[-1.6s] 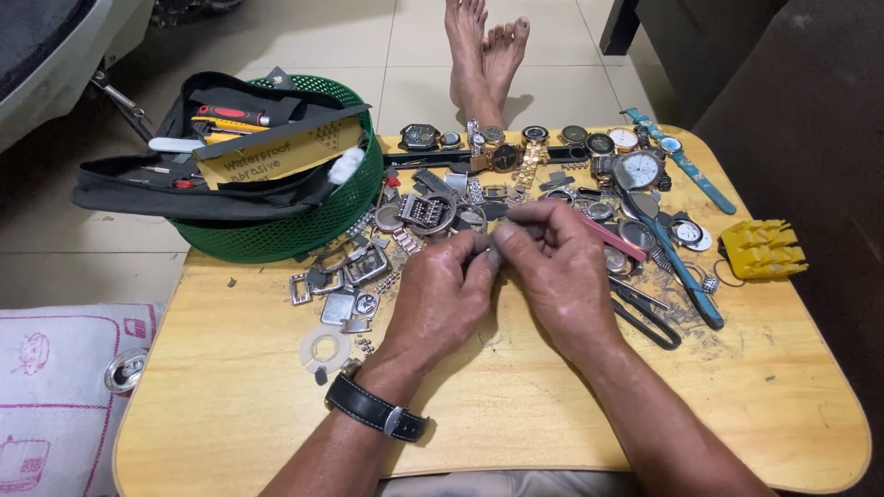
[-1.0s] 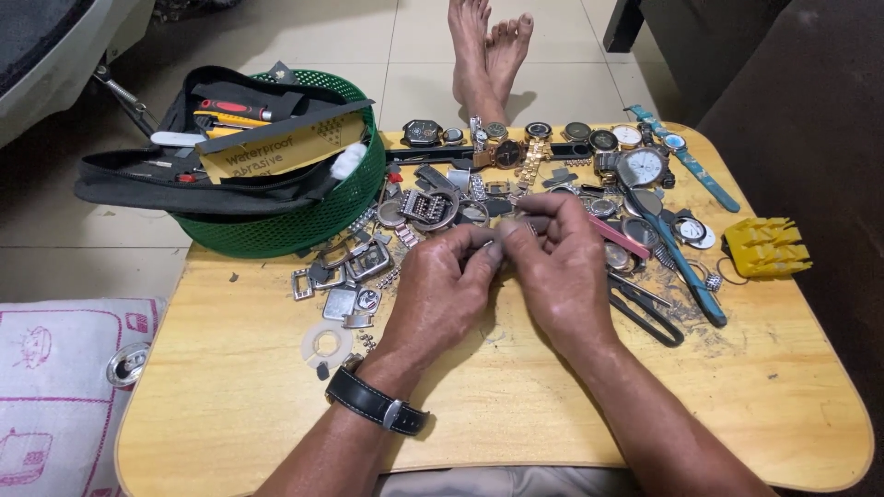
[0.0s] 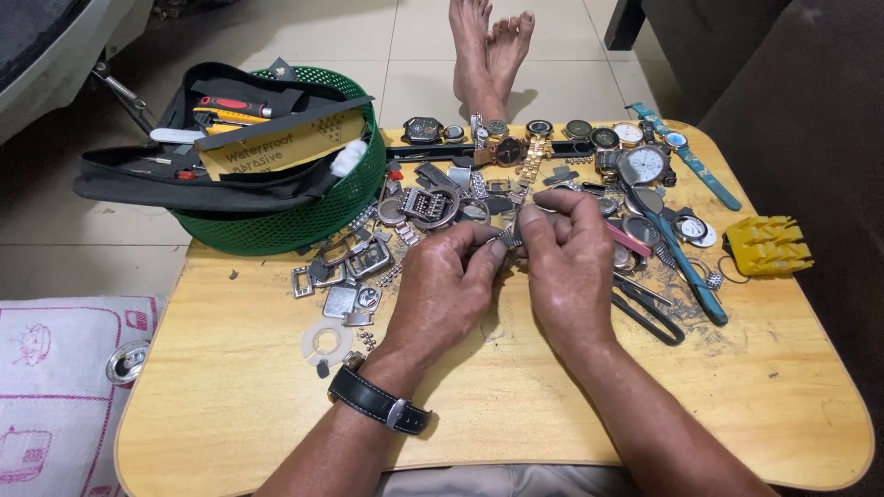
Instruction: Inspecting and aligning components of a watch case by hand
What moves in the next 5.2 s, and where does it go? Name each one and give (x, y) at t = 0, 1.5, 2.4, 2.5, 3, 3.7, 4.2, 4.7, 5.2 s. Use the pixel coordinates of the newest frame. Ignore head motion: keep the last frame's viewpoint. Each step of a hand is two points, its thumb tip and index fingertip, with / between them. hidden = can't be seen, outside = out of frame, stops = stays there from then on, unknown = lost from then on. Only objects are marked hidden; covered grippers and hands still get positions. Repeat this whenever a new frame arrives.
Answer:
small dark gray sandpaper piece: (519, 225) (519, 229) (495, 227) (505, 227) (512, 227) (500, 226) (506, 224) stops
right hand: (530, 214)/(539, 195) (530, 214)/(540, 199) (504, 228)/(509, 215) (513, 217)/(518, 206) (520, 214)/(529, 200) (507, 225)/(522, 205) (515, 227)/(517, 203) (513, 222)/(525, 203) (515, 220)/(527, 202)

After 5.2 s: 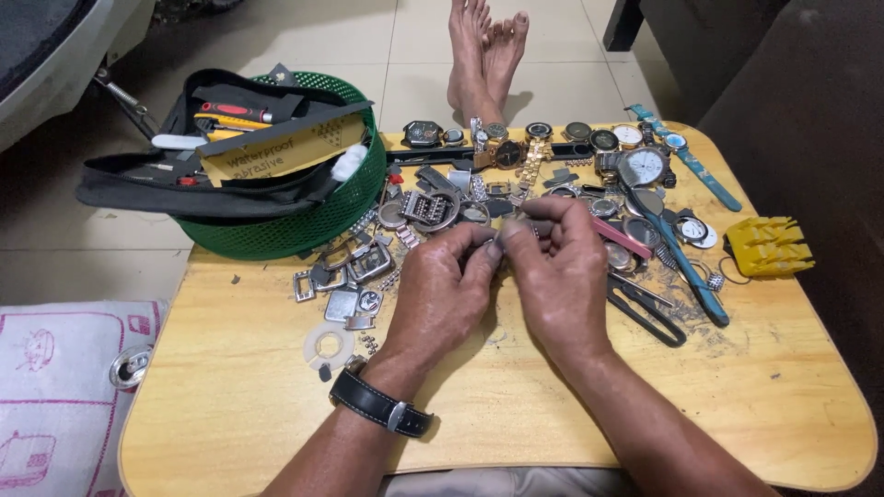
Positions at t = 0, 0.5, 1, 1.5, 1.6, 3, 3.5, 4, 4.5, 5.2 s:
silver metal watch band: (506, 236) (512, 240) (503, 237) (492, 239) (497, 237) (490, 247) (495, 244) (490, 244) (499, 244) (499, 241)
right hand: (513, 222)/(525, 204) (536, 210)/(543, 197) (522, 212)/(534, 201) (501, 221)/(505, 213) (521, 214)/(517, 206) (498, 229)/(504, 221) (513, 222)/(513, 223) (502, 226)/(505, 226) (512, 218)/(509, 222) (516, 219)/(514, 227)

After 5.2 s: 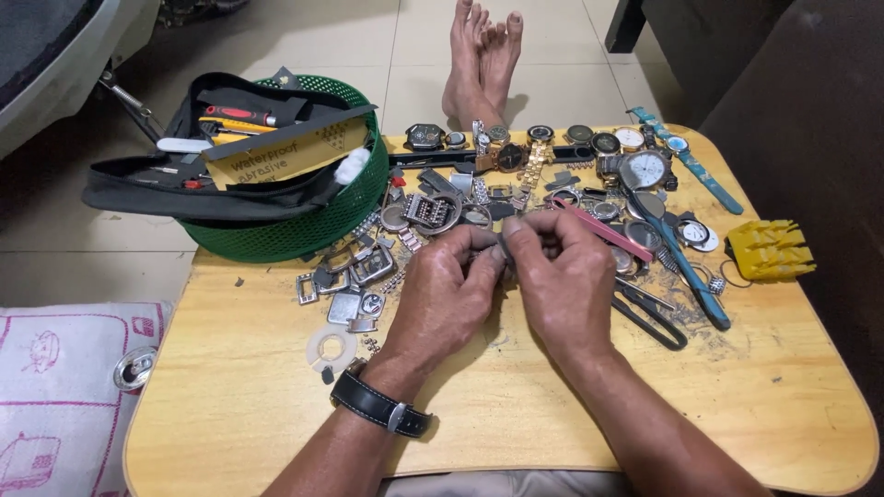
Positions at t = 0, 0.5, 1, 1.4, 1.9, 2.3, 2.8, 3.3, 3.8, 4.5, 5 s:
silver metal watch band: (499, 244) (496, 257) (492, 261) (507, 254) (489, 252) (484, 249) (486, 244) (490, 246) (494, 256) stops
left hand: (497, 257)/(513, 254) (483, 245)/(505, 244) (475, 241)/(499, 247) (494, 254)/(504, 260) (477, 236)/(491, 246) (479, 231)/(491, 241) (478, 233)/(490, 243) (483, 236)/(493, 242) (482, 241)/(493, 248) (480, 242)/(496, 254) (482, 248)/(498, 261)
right hand: (516, 222)/(514, 230) (507, 227)/(508, 230) (504, 228)/(507, 224) (517, 231)/(520, 221) (502, 235)/(509, 221) (495, 244)/(496, 228) (495, 240)/(498, 224) (496, 240)/(502, 217) (503, 234)/(511, 215) (500, 234)/(508, 219) (510, 227)/(517, 213)

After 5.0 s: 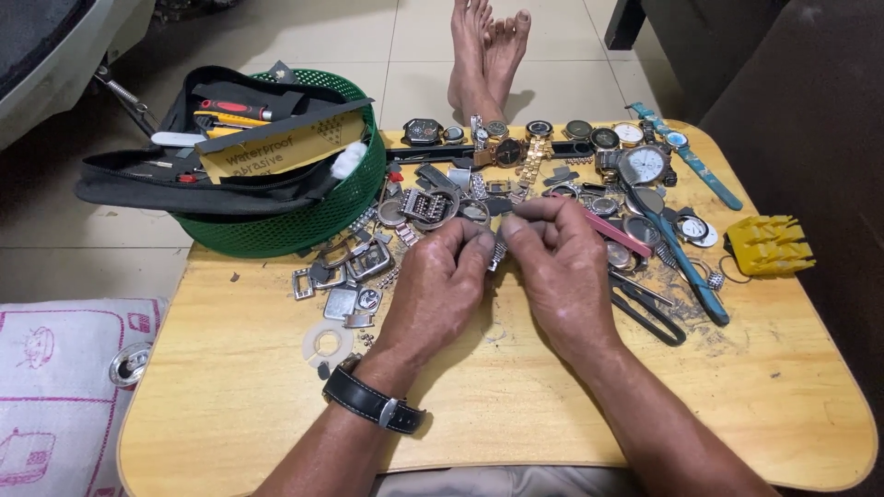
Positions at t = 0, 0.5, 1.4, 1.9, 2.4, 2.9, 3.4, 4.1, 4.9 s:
silver metal watch band: (496, 253) (490, 242) (484, 239) (492, 248) (486, 242) (474, 244) (474, 248) (491, 240) (491, 256)
small dark gray sandpaper piece: (501, 232) (514, 225) (492, 233) (496, 238) (492, 235) (484, 240) (481, 246) (486, 223) (458, 215)
left hand: (483, 243)/(499, 257) (492, 258)/(501, 248) (493, 256)/(512, 249) (500, 261)/(517, 249) (492, 255)/(509, 242) (486, 252)/(489, 243) (485, 265)/(497, 240) (504, 248)/(509, 228) (478, 243)/(471, 214)
right hand: (511, 222)/(518, 208) (493, 233)/(513, 208) (494, 226)/(492, 220) (508, 225)/(507, 220) (505, 225)/(504, 222) (494, 224)/(500, 226) (495, 227)/(498, 232) (508, 221)/(513, 221) (501, 229)/(510, 218)

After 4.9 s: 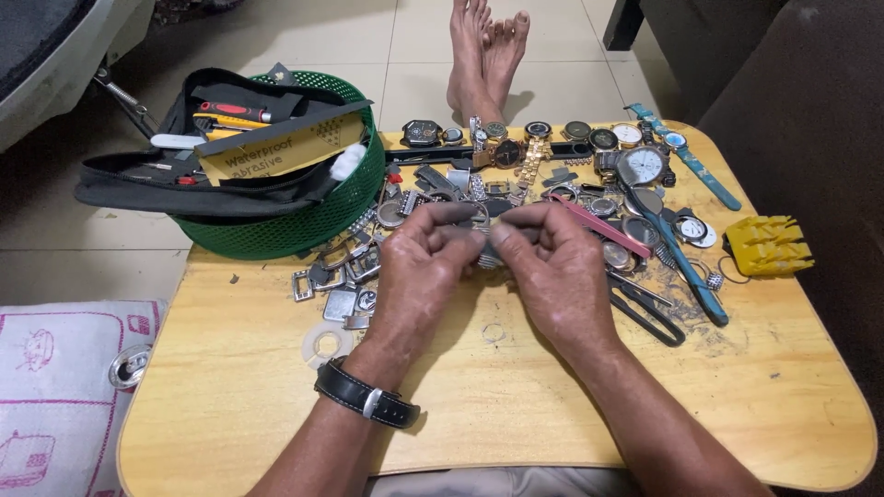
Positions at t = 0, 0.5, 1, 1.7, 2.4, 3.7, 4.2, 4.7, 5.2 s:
silver metal watch band: (489, 255) (487, 254) (488, 254) (481, 241) (490, 247) (483, 245) (491, 250) (478, 229) (488, 242)
small dark gray sandpaper piece: (456, 214) (453, 215) (451, 214) (443, 214) (451, 211) (446, 209) (460, 210) (438, 199) (460, 204)
left hand: (476, 242)/(470, 213) (480, 241)/(473, 214) (481, 239)/(470, 212) (470, 232)/(459, 211) (482, 238)/(473, 211) (477, 233)/(468, 205) (482, 239)/(477, 209) (466, 223)/(456, 194) (478, 233)/(482, 208)
right hand: (499, 228)/(508, 217) (497, 229)/(504, 221) (500, 233)/(504, 222) (489, 241)/(494, 227) (501, 232)/(506, 220) (496, 230)/(500, 222) (497, 240)/(503, 214) (483, 245)/(490, 220) (495, 239)/(500, 218)

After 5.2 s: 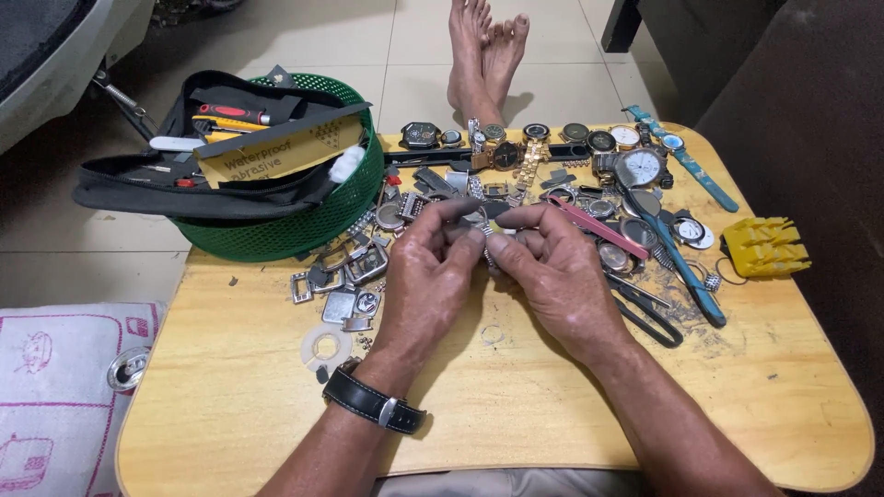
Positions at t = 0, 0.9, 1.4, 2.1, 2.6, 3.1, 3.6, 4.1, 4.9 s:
silver metal watch band: (488, 244) (491, 250) (489, 233) (501, 228) (501, 238) (493, 244) (498, 250) (499, 255) (500, 247)
small dark gray sandpaper piece: (460, 207) (471, 218) (470, 217) (484, 227) (495, 211) (493, 238) (498, 231) (499, 228) (499, 211)
left hand: (478, 236)/(481, 211) (483, 242)/(498, 217) (475, 236)/(488, 216) (487, 227)/(503, 246) (482, 232)/(498, 248) (477, 235)/(496, 246) (478, 242)/(496, 244) (486, 233)/(496, 239) (492, 236)/(500, 223)
right hand: (494, 242)/(500, 220) (486, 241)/(494, 225) (483, 247)/(495, 228) (498, 233)/(504, 224) (515, 218)/(521, 209) (502, 226)/(508, 221) (509, 222)/(512, 219) (508, 226)/(511, 223) (507, 220)/(515, 215)

